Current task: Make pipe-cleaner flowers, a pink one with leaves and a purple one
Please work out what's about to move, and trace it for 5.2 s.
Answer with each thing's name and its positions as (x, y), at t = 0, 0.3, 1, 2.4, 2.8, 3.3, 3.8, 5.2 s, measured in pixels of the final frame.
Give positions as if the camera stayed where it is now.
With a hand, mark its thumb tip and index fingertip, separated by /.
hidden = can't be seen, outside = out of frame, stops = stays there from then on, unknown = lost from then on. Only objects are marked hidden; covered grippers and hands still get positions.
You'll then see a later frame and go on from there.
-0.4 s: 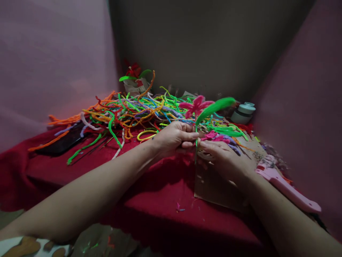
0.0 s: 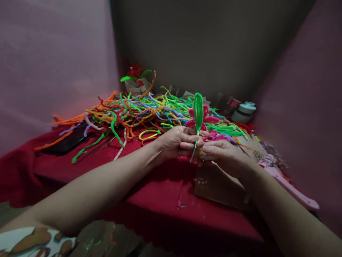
pink pipe-cleaner flower with green leaf: (199, 121) (204, 126) (204, 131) (203, 132) (205, 132) (207, 129) (206, 131) (211, 132)
scissors with red and yellow handles: (153, 136) (153, 136) (158, 136) (167, 173) (171, 171) (171, 165) (161, 151) (150, 145)
left hand: (201, 138)/(210, 136) (200, 143)/(207, 142) (157, 135)/(157, 135) (169, 197)/(184, 185) (175, 192)/(189, 184) (179, 187)/(175, 185) (159, 154)/(160, 153) (208, 155)/(206, 159)
right hand: (202, 149)/(197, 159) (201, 154)/(196, 159) (203, 150)/(201, 159) (202, 153)/(201, 157) (202, 153)/(199, 157) (207, 150)/(202, 154) (208, 152)/(203, 156) (209, 149)/(205, 150)

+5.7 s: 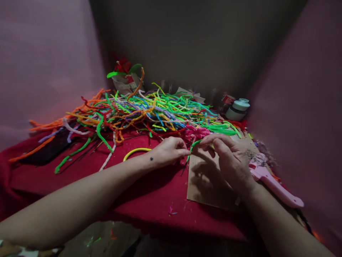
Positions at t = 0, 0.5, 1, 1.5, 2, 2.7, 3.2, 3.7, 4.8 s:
pink pipe-cleaner flower with green leaf: (199, 137) (201, 128) (203, 115) (210, 133) (199, 131) (205, 131) (208, 127) (242, 105) (229, 112)
left hand: (192, 153)/(187, 156) (192, 149)/(185, 155) (191, 142)/(186, 146) (195, 137)/(193, 145) (200, 150)/(202, 163) (197, 172)/(204, 167) (194, 190)/(212, 163) (202, 187)/(203, 179) (201, 184)/(202, 179)
right hand: (214, 140)/(205, 145) (205, 150)/(196, 148) (197, 150)/(192, 147) (204, 144)/(199, 145) (203, 148)/(196, 152) (200, 146)/(196, 152) (203, 142)/(201, 145) (237, 117)/(236, 120) (237, 105)/(231, 104)

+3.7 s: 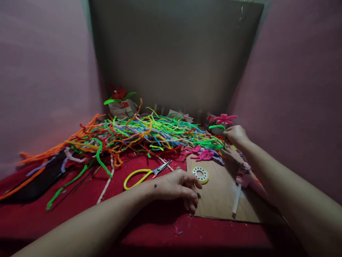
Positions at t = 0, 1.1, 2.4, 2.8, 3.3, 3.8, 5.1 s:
pink pipe-cleaner flower with green leaf: (223, 123) (214, 130) stops
left hand: (202, 199)/(202, 192) (201, 197)/(201, 192) (146, 181)/(147, 180) (148, 176)/(147, 176) (157, 156)/(161, 156) (156, 146)/(159, 148) (150, 135)/(155, 137)
right hand: (221, 133)/(221, 135) (219, 124)/(215, 123) (198, 155)/(197, 159) (196, 158)/(196, 163) (184, 175)/(187, 184) (185, 174)/(187, 183) unknown

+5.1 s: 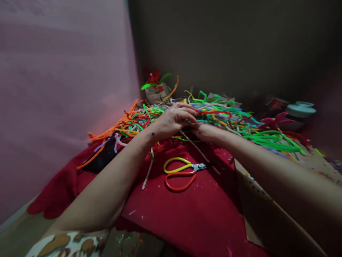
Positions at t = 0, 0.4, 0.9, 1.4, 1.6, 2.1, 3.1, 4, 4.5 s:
green wire stem with white stamens: hidden hidden hidden hidden hidden (183, 124) (183, 102) (234, 130) (259, 146)
pile of multicolored pipe cleaners: (182, 116) (181, 105) (183, 110) (183, 112) (183, 111) (181, 111) (182, 116) (178, 117) (178, 117)
left hand: (192, 123)/(198, 126) (189, 127)/(199, 132) (175, 129)/(179, 127) (177, 124)/(179, 125) (185, 124)/(182, 125) (180, 123)/(187, 121) (189, 114)/(183, 122) (221, 143)/(224, 148) (247, 161)/(242, 166)

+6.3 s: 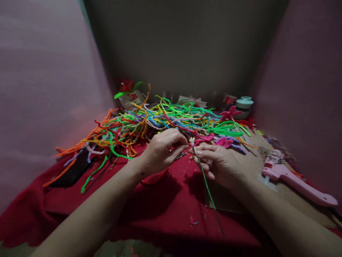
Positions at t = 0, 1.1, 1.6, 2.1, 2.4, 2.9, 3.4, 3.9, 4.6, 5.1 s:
scissors with red and yellow handles: (160, 170) (172, 156) (175, 156) (174, 157) (174, 157) (167, 153) (162, 149) (159, 150) stops
green wire stem with white stamens: (200, 164) (207, 152) (206, 153) (206, 153) (205, 153) (211, 149) (207, 149) (201, 148) (198, 148) (197, 149)
left hand: (186, 145)/(186, 148) (159, 159)/(170, 150) (164, 159)/(172, 149) (159, 161)/(171, 151) (158, 160)/(171, 152) unknown
right hand: (195, 153)/(195, 152) (205, 154)/(207, 156) (205, 155)/(208, 157) (205, 156)/(207, 157) (205, 156)/(205, 154) (205, 145)/(211, 151) (204, 143)/(199, 146) (199, 151)/(199, 154) (197, 150)/(201, 162) (195, 151)/(199, 162)

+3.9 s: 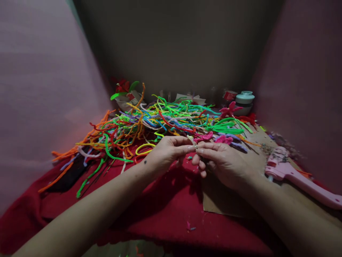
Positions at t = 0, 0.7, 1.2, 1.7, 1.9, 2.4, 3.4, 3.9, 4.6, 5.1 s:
left hand: (196, 147)/(197, 150) (196, 149)/(193, 154) (195, 152)/(197, 151) (196, 149)/(193, 155) (195, 150)/(193, 158) (194, 151)/(194, 155) (195, 149)/(191, 156) (191, 154)/(189, 160) (190, 158)/(187, 165) (193, 145)/(193, 150)
right hand: (195, 152)/(194, 155) (192, 151)/(197, 163) (190, 152)/(195, 164) (193, 150)/(197, 160) (192, 153)/(197, 161) (194, 149)/(197, 161) (194, 151)/(197, 161) (193, 153)/(198, 165) (192, 155)/(198, 165) (197, 149)/(199, 161)

